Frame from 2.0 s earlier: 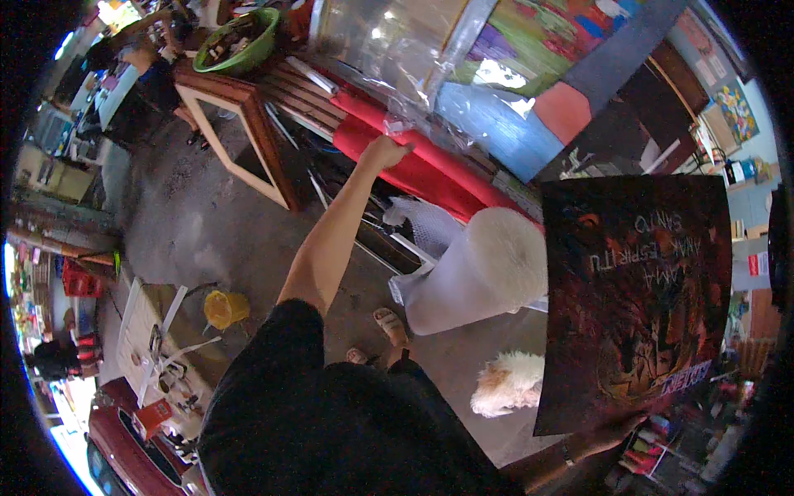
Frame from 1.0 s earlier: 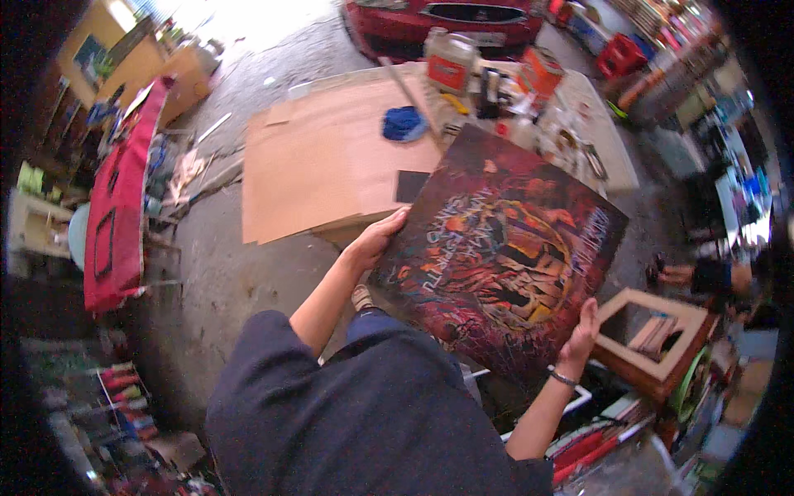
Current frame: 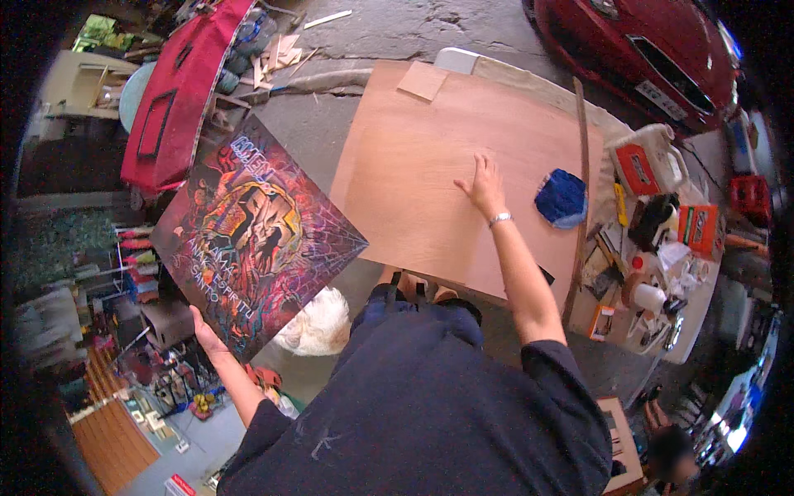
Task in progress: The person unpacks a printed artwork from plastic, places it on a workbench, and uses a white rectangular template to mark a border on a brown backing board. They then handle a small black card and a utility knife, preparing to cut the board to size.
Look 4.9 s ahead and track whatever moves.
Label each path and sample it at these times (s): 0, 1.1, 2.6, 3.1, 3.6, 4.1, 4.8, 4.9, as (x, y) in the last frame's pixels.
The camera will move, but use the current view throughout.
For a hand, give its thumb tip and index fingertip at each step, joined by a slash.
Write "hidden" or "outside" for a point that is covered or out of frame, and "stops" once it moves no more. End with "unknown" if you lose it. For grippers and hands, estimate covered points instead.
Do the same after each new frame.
colorful printed artwork with white back: (257, 236) (279, 207) (270, 197) (258, 212) (389, 218) (395, 216) (399, 224) (399, 224)
brown square backing board: (437, 186) (439, 238) (499, 298) (521, 412) (567, 411) (548, 395) (384, 234) (382, 229)
left hand: (190, 305)/(201, 290) (198, 274)/(212, 257) (172, 231)/(186, 217) (188, 240)/(192, 225) (467, 248)/(482, 220) (474, 251)/(485, 230) (331, 228)/(325, 216) (332, 225)/(326, 214)
right hand: (457, 181)/(479, 154) (556, 214)/(558, 207) (579, 325)/(579, 325) (584, 387)/(587, 382) (589, 430)/(595, 424) (572, 442)/(579, 437) (456, 270)/(462, 271) (453, 269)/(462, 269)

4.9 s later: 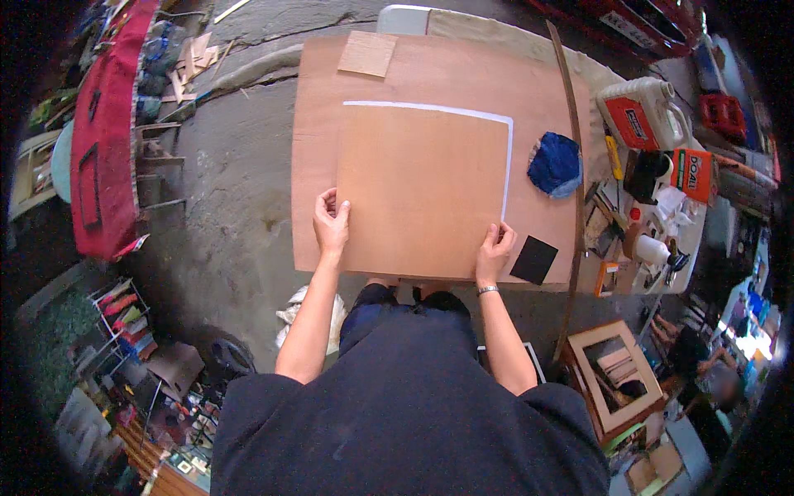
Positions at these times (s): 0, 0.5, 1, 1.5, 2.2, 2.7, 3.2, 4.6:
left hand: (347, 201)/(336, 190) (351, 199)/(341, 188) (348, 198)/(340, 189) (342, 226)/(340, 192) (340, 241)/(343, 190) (340, 246)/(343, 193) (339, 245)/(343, 193) (339, 212)/(331, 188)
right hand: (493, 225)/(500, 225) (496, 224)/(504, 222) (497, 224)/(504, 219) (485, 272)/(499, 249) (485, 270)/(501, 246) (484, 272)/(499, 248) (485, 273)/(499, 250) (541, 277)/(547, 281)

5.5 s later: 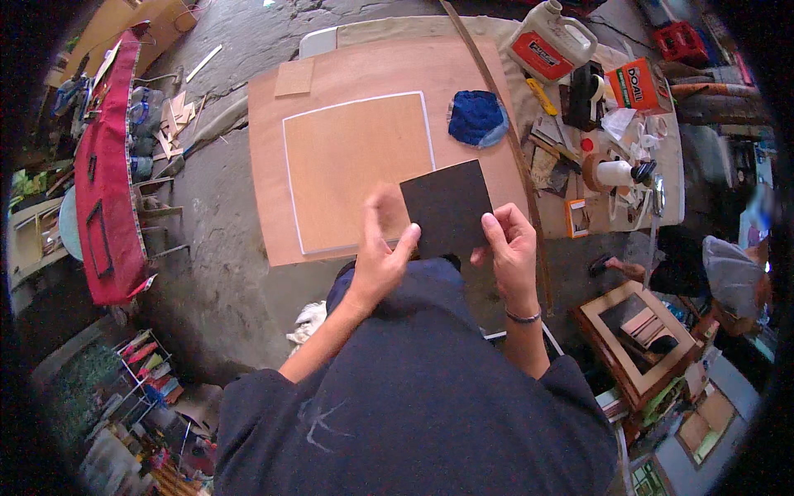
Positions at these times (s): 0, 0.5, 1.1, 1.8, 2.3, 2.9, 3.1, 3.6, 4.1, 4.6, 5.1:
small black square card: (448, 208) (459, 196) (401, 144) (380, 44) hidden hidden hidden outside outside hidden outside
left hand: (413, 222)/(395, 193) (391, 238)/(372, 205) (355, 187)/(365, 194) (305, 135)/(325, 144) (77, 101)/(101, 89) unknown
right hand: (488, 216)/(487, 226) (493, 207)/(488, 213) (475, 216)/(461, 214) (459, 264)/(447, 263) (463, 236)/(449, 241) (467, 226)/(454, 230) (472, 232)/(459, 235) (500, 250)/(485, 250) (506, 249)/(492, 249) (505, 233)/(494, 234) (516, 233)/(503, 233)

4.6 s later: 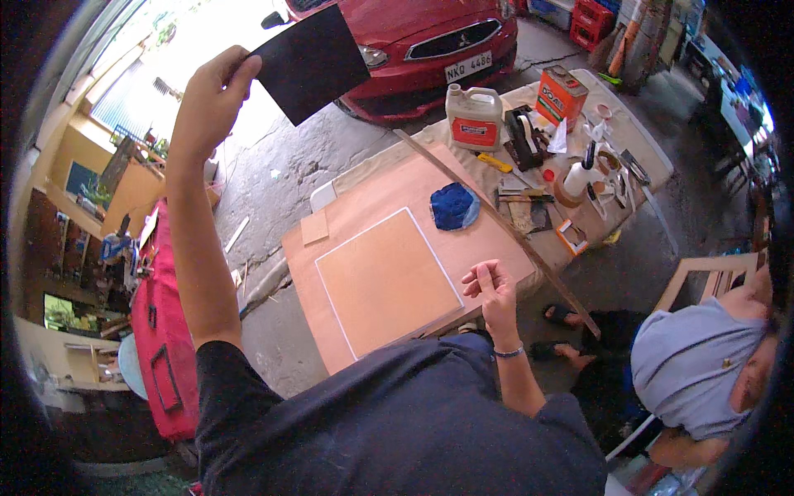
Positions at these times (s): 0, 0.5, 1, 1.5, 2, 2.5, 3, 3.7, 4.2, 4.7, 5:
small black square card: (310, 63) (356, 75) (472, 261) (494, 254) stops
left hand: (258, 60)/(252, 77) (305, 64)/(301, 82) (442, 271)/(444, 274) (372, 359)/(344, 335) (370, 367)/(350, 339) stops
right hand: (482, 265)/(475, 271) (494, 263)/(485, 269) (476, 269)/(473, 268) (480, 305)/(489, 301) (470, 316)/(471, 295) (473, 315)/(472, 296) (471, 313)/(469, 294) stops

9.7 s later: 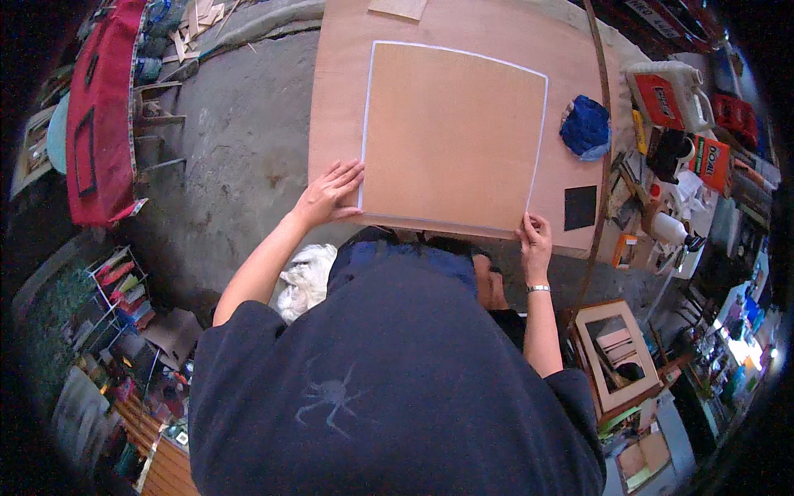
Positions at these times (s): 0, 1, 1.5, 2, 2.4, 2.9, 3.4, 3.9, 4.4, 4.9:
left hand: (359, 210)/(364, 172) (356, 207)/(364, 160) (356, 213)/(362, 167) (357, 212)/(364, 164) (378, 191)/(371, 142) (433, 177)/(456, 138) (425, 174)/(450, 137) (403, 175)/(422, 133) (450, 167)/(458, 128) (462, 209)/(453, 185)
right hand: (519, 231)/(524, 213) (518, 229)/(523, 212) (518, 230)/(522, 214) (521, 232)/(523, 213) (515, 234)/(521, 217) (511, 232)/(517, 215) (506, 269)/(519, 258) (613, 260)/(616, 258) (648, 229)/(654, 228) (652, 236)/(658, 237)

